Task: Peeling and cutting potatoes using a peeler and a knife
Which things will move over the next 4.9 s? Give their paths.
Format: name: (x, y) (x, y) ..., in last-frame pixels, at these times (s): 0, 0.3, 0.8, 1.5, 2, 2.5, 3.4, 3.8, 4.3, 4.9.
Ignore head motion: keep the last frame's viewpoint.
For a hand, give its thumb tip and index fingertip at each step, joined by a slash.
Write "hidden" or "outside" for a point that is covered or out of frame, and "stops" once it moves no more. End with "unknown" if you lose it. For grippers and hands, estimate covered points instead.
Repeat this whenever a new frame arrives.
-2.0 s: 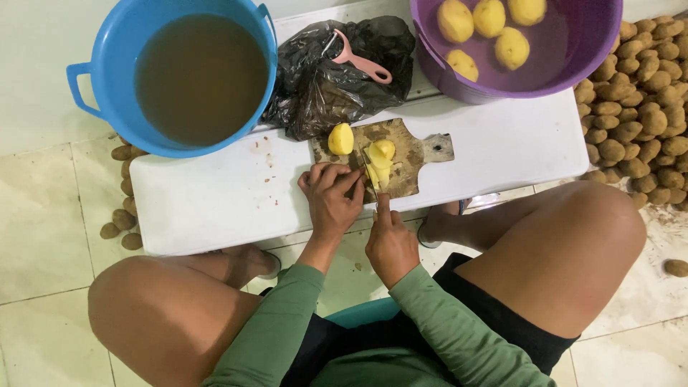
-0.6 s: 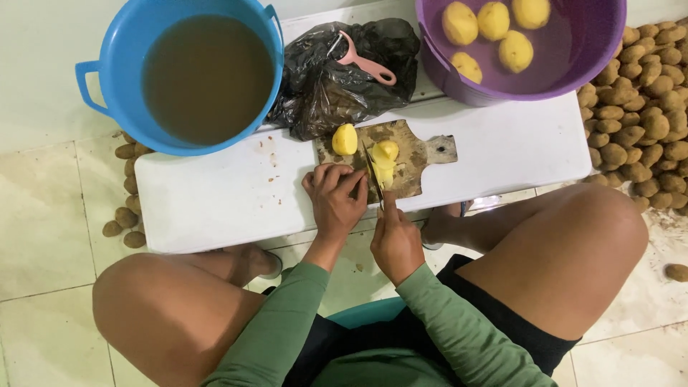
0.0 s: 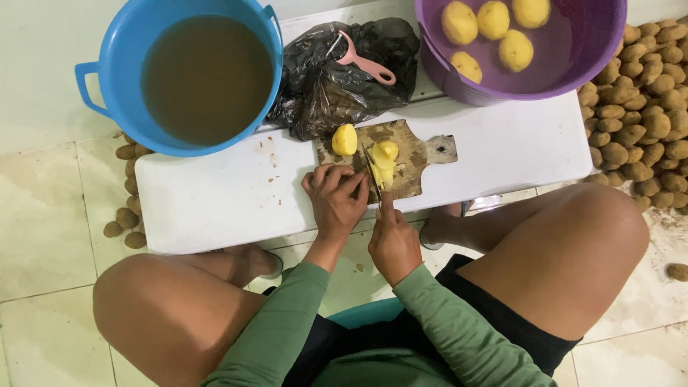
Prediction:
kitchen knife: (376, 186) (373, 185) (380, 191) (389, 190) (405, 212) (440, 211) (379, 206) (401, 188) stops
peeled potato wedge: (388, 149) (388, 149) (388, 149) (388, 149) (388, 149) (369, 158) (328, 177) (351, 183) (364, 172) (364, 171)
pile of potato slices: (383, 169) (383, 169) (383, 169) (383, 169) (383, 169) (383, 169) (383, 169) (391, 159) (399, 149) (398, 148)
left hand: (361, 175)/(364, 177) (362, 175)/(364, 177) (363, 173)/(364, 173) (379, 179)/(352, 160) (370, 172)/(356, 173) (396, 153)/(385, 145) (319, 176)/(317, 171) (341, 176)/(352, 167) (364, 178)/(356, 157) (367, 181)/(361, 160)
right hand: (382, 221)/(384, 189) (377, 221)/(382, 189) (388, 224)/(391, 194) (400, 215)/(389, 199) (428, 242)/(414, 224) (449, 237)/(454, 215) (394, 227)/(390, 205) (417, 211)/(414, 188) (414, 207)/(411, 189) (407, 213)/(407, 190)

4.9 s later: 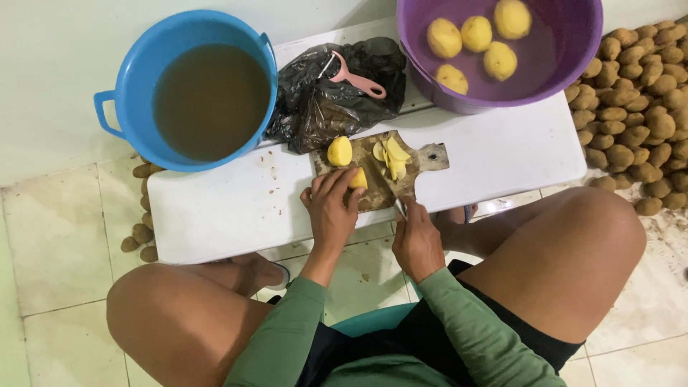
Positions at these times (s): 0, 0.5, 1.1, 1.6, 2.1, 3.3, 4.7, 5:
kitchen knife: (393, 198) (396, 191) (380, 197) (379, 194) (377, 193) (381, 191) (371, 191) (370, 191)
right hand: (402, 219)/(401, 197) (401, 211)/(405, 191) (389, 220)/(388, 198) (386, 219)/(387, 195) (382, 221)/(386, 199) (387, 219)/(388, 193) (376, 224)/(380, 196) (373, 219)/(378, 191)

